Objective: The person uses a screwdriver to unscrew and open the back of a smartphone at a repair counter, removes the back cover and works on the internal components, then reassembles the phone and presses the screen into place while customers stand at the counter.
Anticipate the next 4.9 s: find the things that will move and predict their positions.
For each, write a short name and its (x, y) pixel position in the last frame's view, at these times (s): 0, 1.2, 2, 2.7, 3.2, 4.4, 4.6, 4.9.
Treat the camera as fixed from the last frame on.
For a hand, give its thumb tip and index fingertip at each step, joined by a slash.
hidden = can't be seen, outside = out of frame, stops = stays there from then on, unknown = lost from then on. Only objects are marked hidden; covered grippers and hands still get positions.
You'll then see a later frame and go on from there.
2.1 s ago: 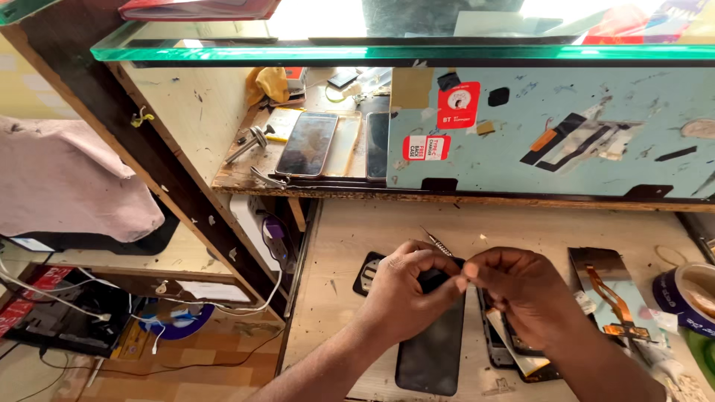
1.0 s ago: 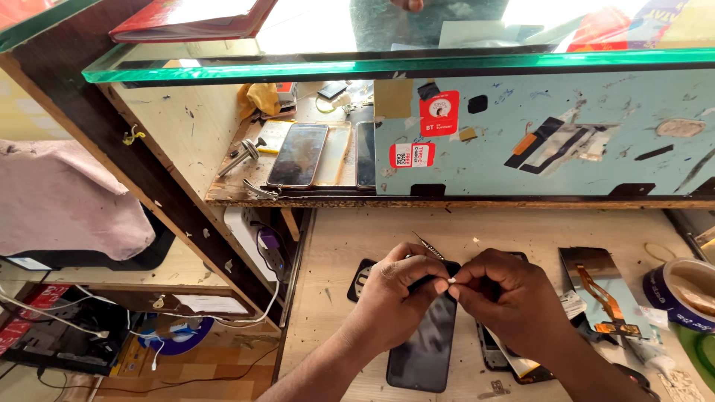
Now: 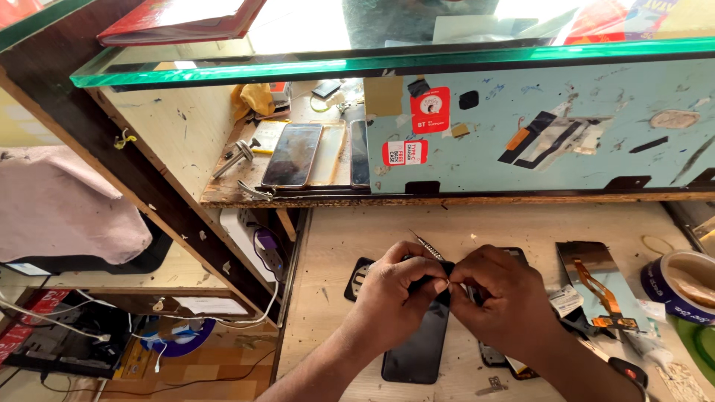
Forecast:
black smartphone with no back cover: (421, 331) (422, 335) (432, 329) (424, 333) (445, 326) (426, 293) (423, 289) (426, 298)
small white strip: (448, 281) (444, 284) (453, 280) (447, 283) hidden hidden (454, 257) (468, 243)
left hand: (442, 285)/(444, 278) (436, 287)/(436, 283) (445, 284)/(442, 276) (443, 288)/(439, 276) (439, 288)/(437, 279) (431, 269)/(426, 268) (406, 249)/(406, 251) (421, 267)/(416, 243)
right hand: (453, 289)/(456, 281) (453, 293)/(452, 284) (461, 287)/(463, 281) (454, 294)/(459, 286) (456, 296)/(459, 288) (452, 276)/(457, 273) (463, 264)/(466, 260) (476, 262)/(471, 246)

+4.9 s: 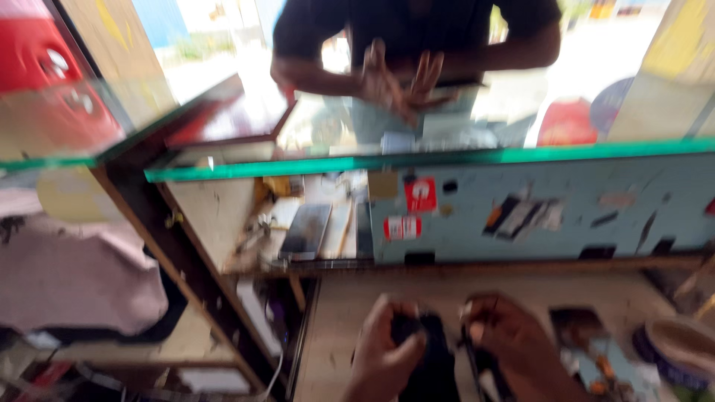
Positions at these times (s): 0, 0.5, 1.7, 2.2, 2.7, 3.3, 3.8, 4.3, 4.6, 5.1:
black smartphone with no back cover: (430, 366) (412, 363) (412, 374) (411, 374) (409, 373) (412, 368) (412, 370) (409, 362) (411, 366) outside
small white strip: (466, 312) (464, 350) (444, 386) (444, 385) (443, 386) (444, 381) (444, 382) (436, 366) (439, 372) outside
left hand: (424, 335)/(418, 311) (393, 306)/(386, 284) (398, 308)/(391, 279) (398, 309)/(392, 280) (396, 309)/(391, 278) (395, 308)/(383, 277) (398, 309)/(387, 278) (391, 304)/(384, 280) (395, 305)/(387, 280) (422, 323)/(436, 313)
right hand: (475, 330)/(470, 314) (474, 350)/(465, 347) (449, 390)/(449, 387) (451, 391)/(448, 388) (452, 392)/(453, 379) (452, 387)/(444, 360) (452, 383)/(447, 375) (446, 362)/(441, 355) (444, 360)/(435, 350) (444, 360)/(431, 327)

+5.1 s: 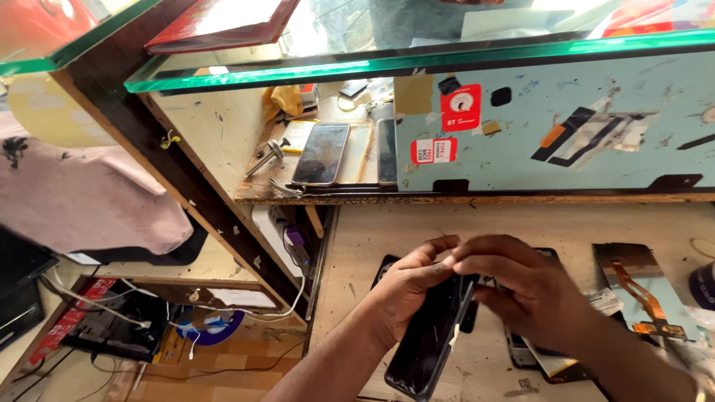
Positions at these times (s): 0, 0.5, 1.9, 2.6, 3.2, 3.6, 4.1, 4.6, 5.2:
black smartphone with no back cover: (433, 332) (443, 227) (467, 238) (463, 238) (471, 243) (471, 242) (472, 242) (471, 243) (462, 251)
small white strip: (455, 334) hidden hidden hidden (466, 251) (468, 252) (469, 253) (467, 253) (458, 249)
left hand: (449, 254)/(464, 243) (383, 223)/(421, 219) (439, 257)/(436, 244) (461, 269)/(458, 250) (438, 254)/(443, 238) (428, 258)/(442, 238) (430, 261)/(443, 243) (429, 260)/(441, 244) (444, 261)/(441, 243)
right hand: (471, 293)/(461, 260) (484, 244)/(479, 231) (481, 253)/(478, 239) (479, 256)/(483, 232) (503, 248)/(533, 231) (505, 247)/(529, 235) (512, 247)/(526, 234) (510, 252)/(526, 241) (501, 249)/(528, 240)

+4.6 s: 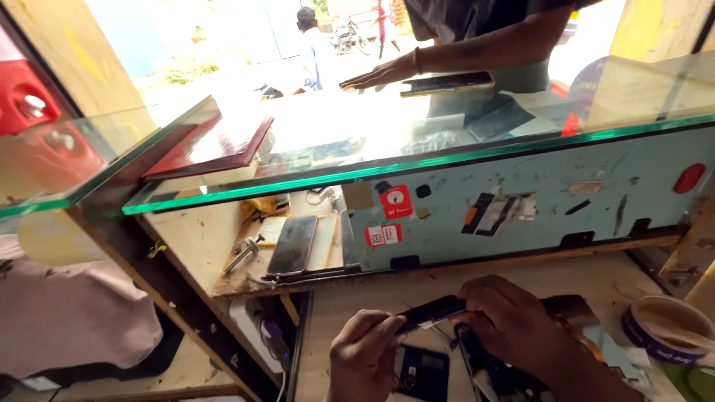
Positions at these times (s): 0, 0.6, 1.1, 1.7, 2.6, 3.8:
black smartphone with no back cover: (428, 315) (422, 323) (414, 316) (425, 315) (423, 324) (423, 337)
small white strip: (426, 325) (419, 322) (413, 309) (442, 311) hidden hidden
left hand: (394, 336)/(401, 318) (407, 335)/(402, 318) (403, 329)/(394, 311) (407, 333)/(406, 320) (401, 346)/(409, 314) (424, 347)/(415, 321)
right hand: (463, 318)/(472, 306) (456, 317)/(476, 306) (452, 310)/(464, 302) (473, 307)/(485, 290) (455, 343)/(472, 297) (446, 344)/(462, 335)

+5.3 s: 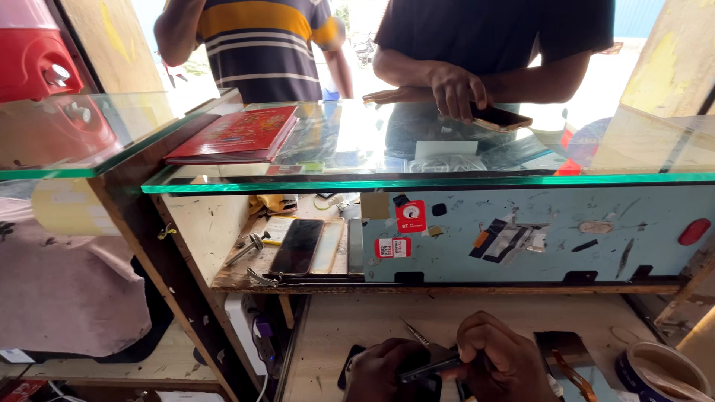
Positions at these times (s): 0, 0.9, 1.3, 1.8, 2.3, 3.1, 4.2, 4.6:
black smartphone with no back cover: (431, 369) (428, 359) (422, 355) (418, 358) (416, 355) (413, 332) (418, 344) (414, 336)
small white strip: hidden hidden hidden hidden hidden (398, 328) (416, 348) (409, 330)
left hand: (414, 375)/(420, 350) (401, 375)/(415, 343) (396, 374)/(401, 330) (402, 366)/(401, 334) (404, 359)/(400, 331) (404, 348)/(402, 329) (407, 360)/(403, 339) (406, 353)/(396, 340)
right hand: (447, 367)/(474, 356) (450, 365)/(472, 353) (429, 376)/(456, 347) (424, 371)/(442, 363) (417, 371)/(443, 362) (467, 332)/(483, 322) (466, 340)/(489, 330) (455, 344)/(480, 321)

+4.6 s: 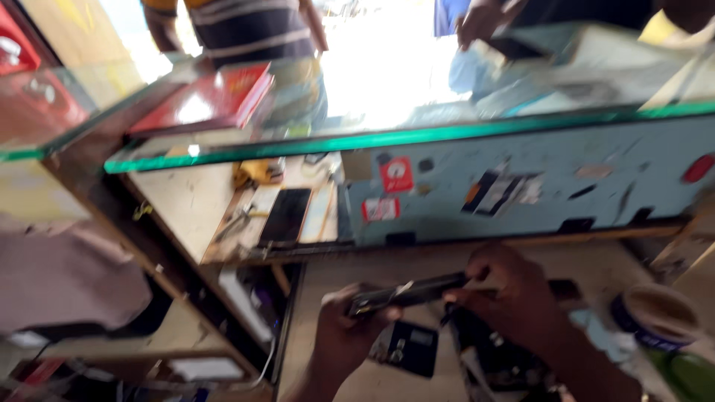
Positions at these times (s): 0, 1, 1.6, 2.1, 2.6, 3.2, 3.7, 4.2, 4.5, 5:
black smartphone with no back cover: (408, 294) (410, 302) (428, 315) (424, 327) (422, 322) (419, 306) (414, 299) (415, 300) (418, 299) (412, 303)
small white strip: (403, 288) (423, 303) (429, 316) (434, 328) hidden hidden hidden hidden hidden hidden
left hand: (401, 311)/(391, 299) (392, 321)/(397, 295) (405, 337)/(411, 306) (420, 347)/(420, 314) (411, 343)/(414, 313) (393, 335)/(399, 298) (394, 325)/(399, 293) (391, 330)/(399, 294) (395, 330)/(400, 294) (390, 326)/(400, 297)
right hand: (450, 299)/(475, 274) (434, 315)/(447, 293) (421, 346)/(441, 337) (424, 339)/(445, 332) (427, 340)/(434, 333) (420, 337)/(428, 328) (418, 332)/(426, 323) (417, 330)/(427, 324) (416, 333)/(426, 329) (429, 353)/(436, 344)

